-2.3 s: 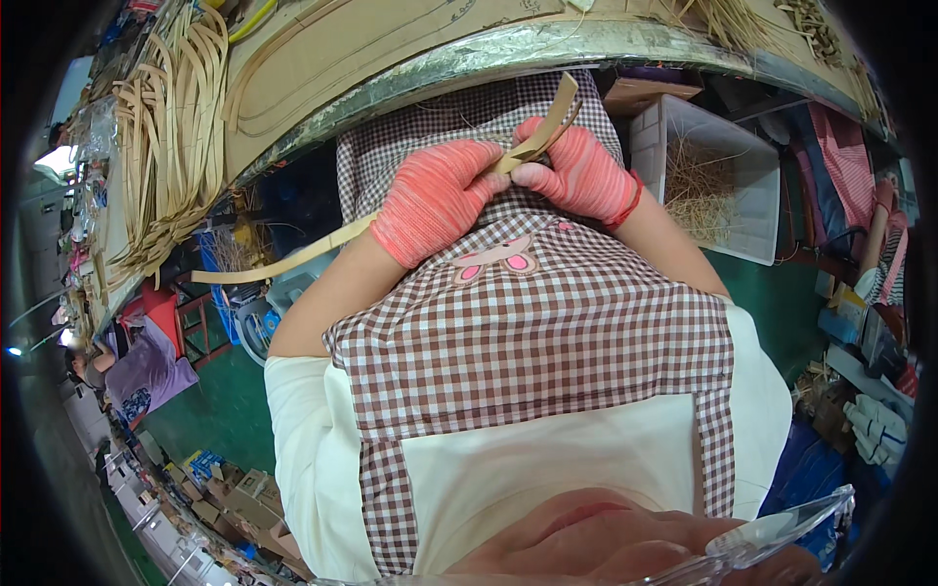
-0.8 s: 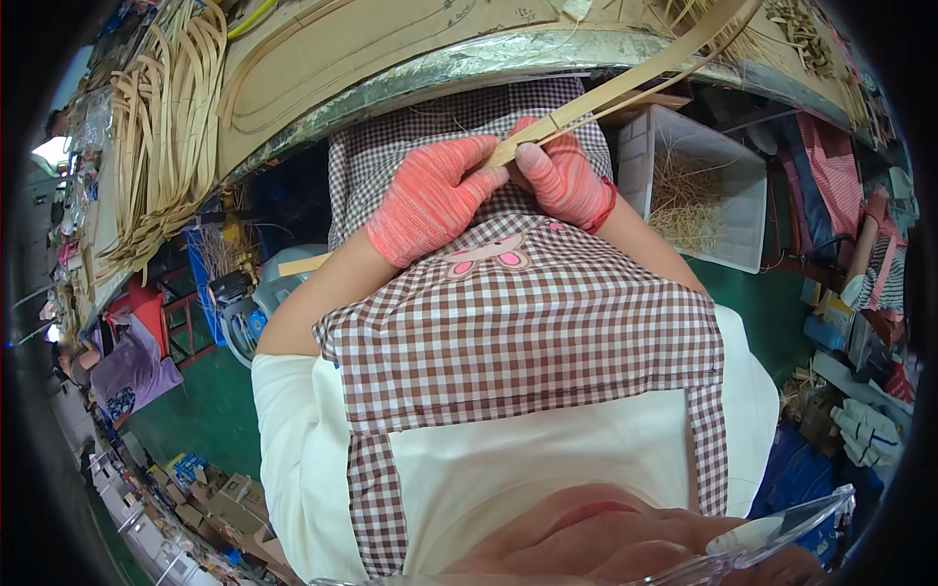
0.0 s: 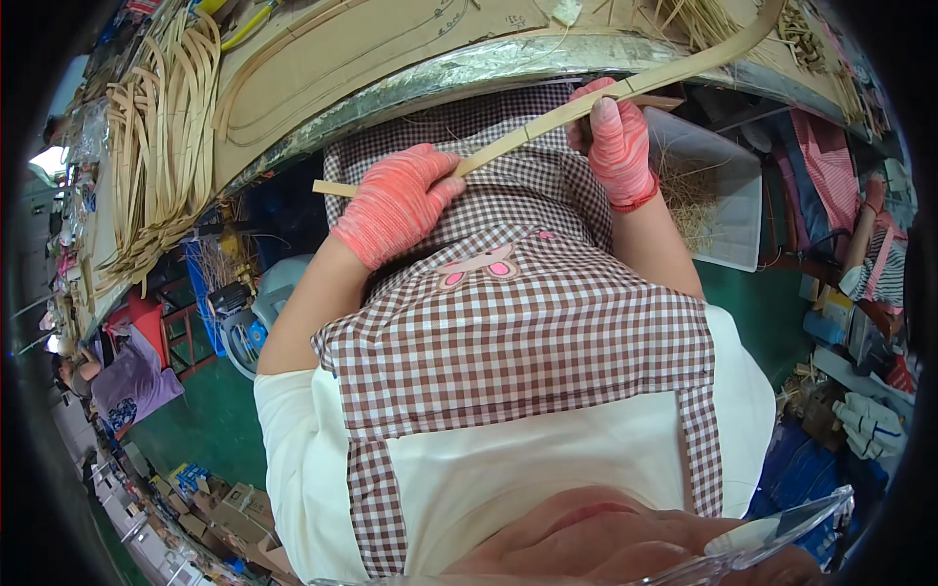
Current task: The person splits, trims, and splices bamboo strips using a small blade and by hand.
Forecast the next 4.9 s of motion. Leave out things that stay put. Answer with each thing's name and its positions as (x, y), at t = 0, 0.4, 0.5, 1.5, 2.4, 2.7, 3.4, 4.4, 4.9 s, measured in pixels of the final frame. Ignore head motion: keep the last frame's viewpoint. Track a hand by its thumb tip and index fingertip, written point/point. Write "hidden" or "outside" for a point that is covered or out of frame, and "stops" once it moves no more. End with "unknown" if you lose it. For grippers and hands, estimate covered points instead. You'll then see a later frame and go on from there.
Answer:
bamboo strip: (564, 114) (568, 108) (540, 101) (563, 109) (438, 112) (463, 158) (495, 156) (520, 101) outside
small knife: (582, 132) (563, 139) (558, 141) (523, 155) (517, 154) (538, 144) (533, 154) hidden hidden
bamboo sliver: (620, 91) (611, 90) (608, 89) (650, 133) hidden hidden hidden hidden hidden
left hand: (457, 192)/(455, 168) (494, 178)/(487, 156) (490, 171)/(481, 149) (414, 128)/(404, 121) (343, 60)/(328, 20) (424, 97)/(448, 65) (493, 174)/(497, 151) (541, 139)/(548, 83) (587, 122)/(586, 26)
right hand: (599, 96)/(577, 105) (483, 174)/(479, 154) (484, 166)/(480, 148) (515, 181)/(524, 158) (508, 176)/(507, 151) (521, 168)/(522, 139) (496, 188)/(500, 138) (630, 22)/(602, 10) unknown

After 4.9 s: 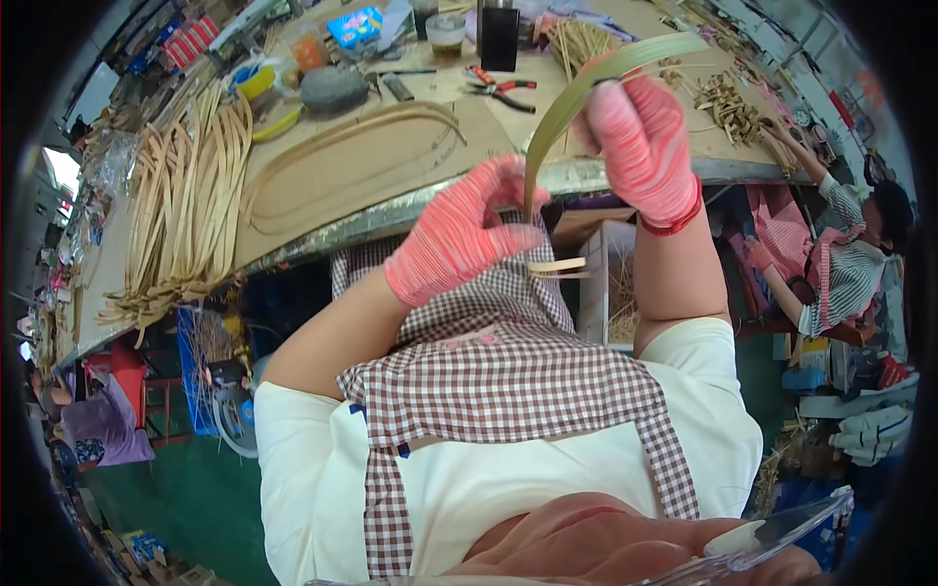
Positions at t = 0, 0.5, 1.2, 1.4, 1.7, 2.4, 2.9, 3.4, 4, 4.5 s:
bamboo strip: (539, 144) (558, 131) (549, 128) (550, 129) (536, 138) (443, 123) (340, 189) (323, 250) (300, 316) (298, 295)
small knife: hidden hidden (606, 127) (602, 151) (599, 150) hidden hidden (522, 252) (482, 269) (470, 303)
left hand: (534, 235)/(535, 168) (519, 209)/(534, 168) (500, 192)/(515, 196) (496, 195)/(511, 198) (484, 188)/(499, 194) (431, 161)/(447, 171) (316, 142)/(337, 146) (219, 219)/(259, 190) (456, 291)/(454, 264) (451, 312)/(452, 296)
right hand: (597, 83)/(571, 93) (587, 105)/(571, 92) (590, 126)/(562, 113) (555, 145)/(563, 132) (554, 140)/(556, 133) (707, 154)/(711, 159) (774, 235)/(759, 233) (498, 241)/(498, 241) (461, 275)/(460, 262) (462, 319)/(457, 299)

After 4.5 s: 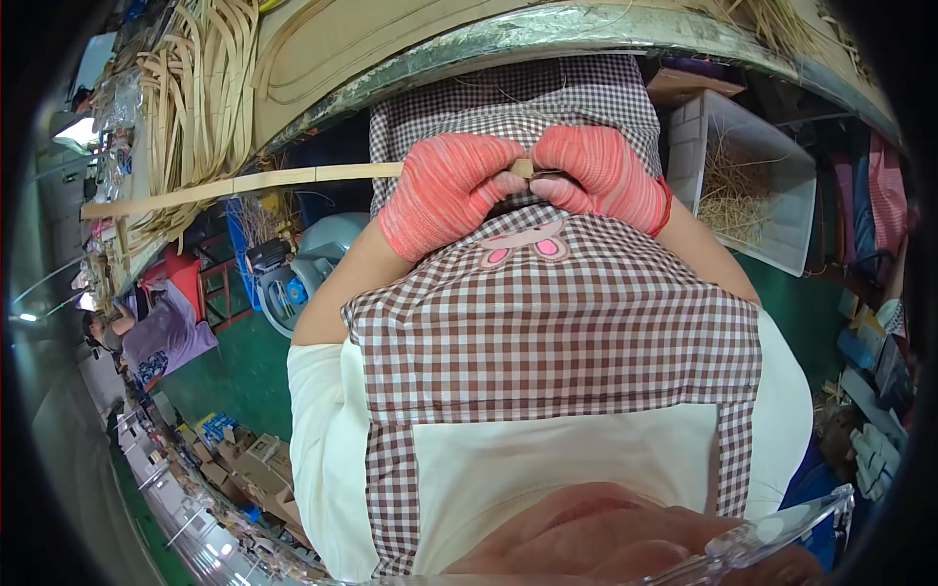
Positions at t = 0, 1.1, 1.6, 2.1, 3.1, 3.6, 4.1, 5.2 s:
bamboo strip: (308, 176) (304, 175) (309, 180) (321, 174) (448, 160) (499, 162) (576, 120) (637, 99)
left hand: (521, 182)/(522, 160) (522, 190)/(525, 165) (531, 209)/(528, 192) (541, 207)/(530, 202) (499, 167)/(488, 143) (532, 170)/(524, 154) (497, 160)/(495, 145) (507, 156)/(503, 130)
right hand: (535, 195)/(529, 165) (533, 200)/(523, 167) (535, 212)/(514, 181) (536, 200)/(528, 189) (583, 164)/(599, 137) (563, 188)/(586, 163) (671, 101)/(658, 99) (677, 88)/(654, 95)

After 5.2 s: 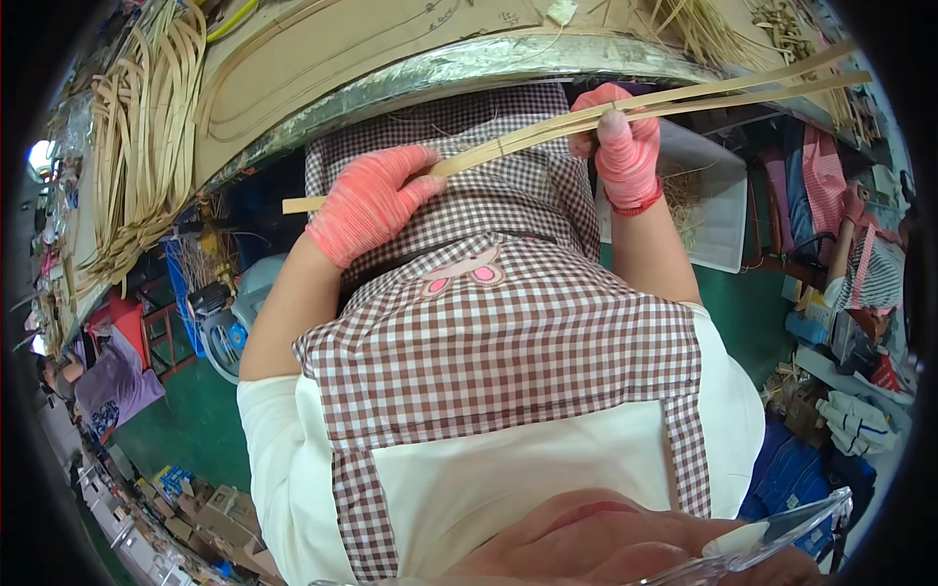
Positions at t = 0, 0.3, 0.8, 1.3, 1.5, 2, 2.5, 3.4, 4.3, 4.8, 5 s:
bamboo strip: (564, 125) (594, 147) (623, 108) (621, 127) (613, 121) (514, 90) (482, 95) (559, 80) (500, 96) (377, 152) (378, 159)
small knife: hidden hidden hidden hidden hidden (511, 138) (456, 144) hidden (601, 126) (461, 83) (448, 92)
thin bamboo strip: hidden hidden hidden hidden hidden hidden hidden (435, 52) (420, 75) stops
left hand: (438, 188)/(435, 162) (468, 187)/(462, 167) (431, 174)/(414, 162) (479, 197)/(489, 202) (485, 200)/(488, 207) (461, 178)/(460, 157) (456, 160)/(447, 161) (436, 142)/(425, 134) (247, 168)/(244, 166) (592, 146)/(617, 86) (587, 146)/(613, 110)
right hand: (603, 111)/(581, 120) (520, 178)/(522, 161) (553, 111)/(555, 124) (499, 209)/(516, 179) (486, 211)/(489, 192) (467, 148)/(493, 135) (427, 169)/(463, 144) (461, 98)/(483, 96) (626, 92)/(598, 72) (438, 114)/(432, 110) (440, 113)/(428, 107)

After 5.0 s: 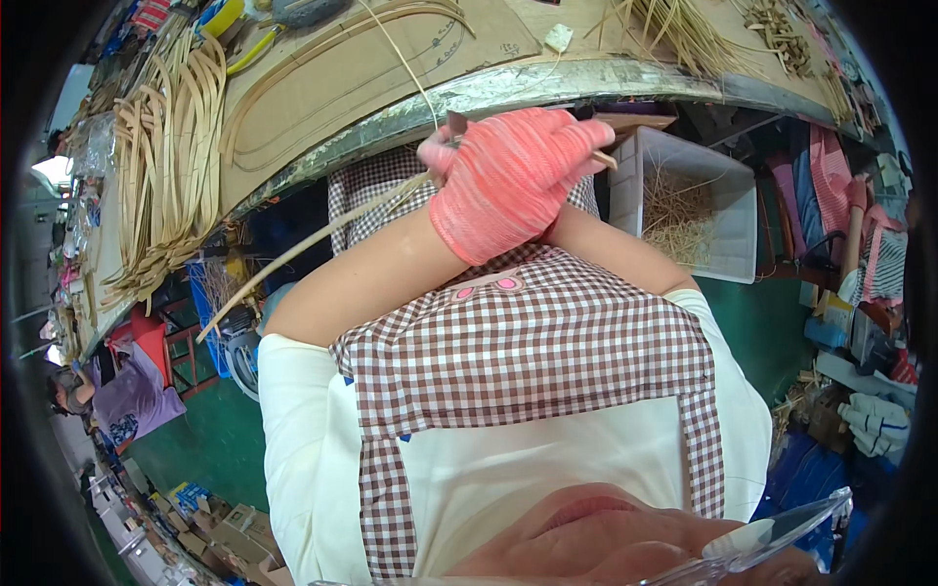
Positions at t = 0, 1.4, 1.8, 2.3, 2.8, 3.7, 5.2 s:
bamboo strip: (396, 192) (277, 246) (276, 247) (267, 242) (313, 242) (433, 227) (537, 178)
small knife: (456, 127) (494, 226) (493, 226) (489, 228) (533, 189) hidden hidden
left hand: (583, 170)/(603, 134) (471, 244)/(475, 220) (470, 243)/(478, 217) (475, 241)/(478, 221) (445, 223)/(439, 210) (490, 219)/(481, 210) (476, 214)/(468, 202)
right hand: (449, 147)/(439, 142) (480, 249)/(475, 217) (479, 247)/(476, 219) (478, 251)/(481, 227) (504, 222)/(514, 180) (488, 236)/(500, 214) (526, 190)/(532, 183)

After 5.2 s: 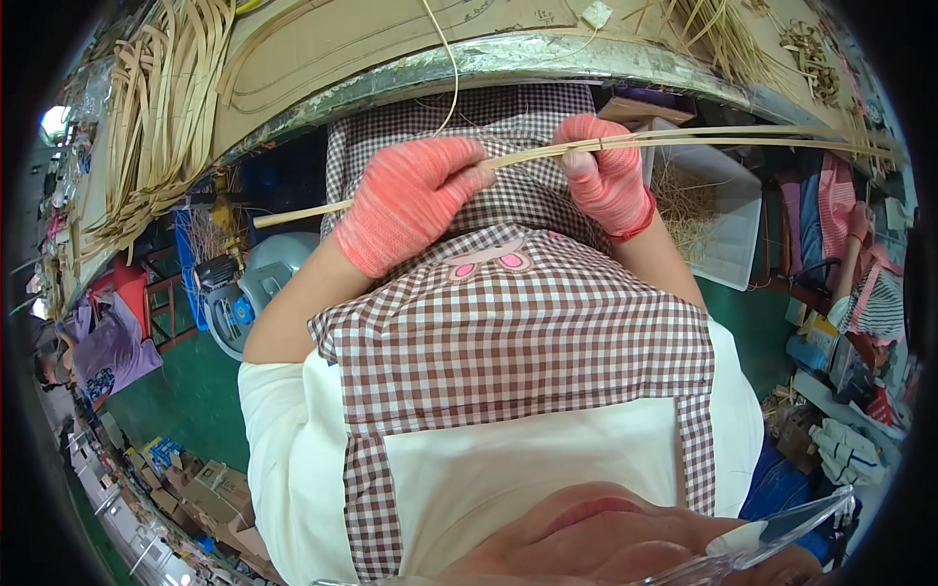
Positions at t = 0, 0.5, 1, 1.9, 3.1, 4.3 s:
bamboo strip: (564, 148) (568, 155) (567, 163) (605, 169) (576, 85) (471, 70)
left hand: (494, 177)/(485, 163) (505, 185)/(498, 176) (509, 188)/(506, 176) (506, 189)/(498, 188) (483, 164)/(479, 170) (343, 116)/(364, 123)
right hand: (553, 158)/(557, 153) (545, 173)/(545, 160) (556, 180)/(548, 181) (537, 195)/(548, 166) (536, 133)/(526, 137) (457, 85)/(467, 93)

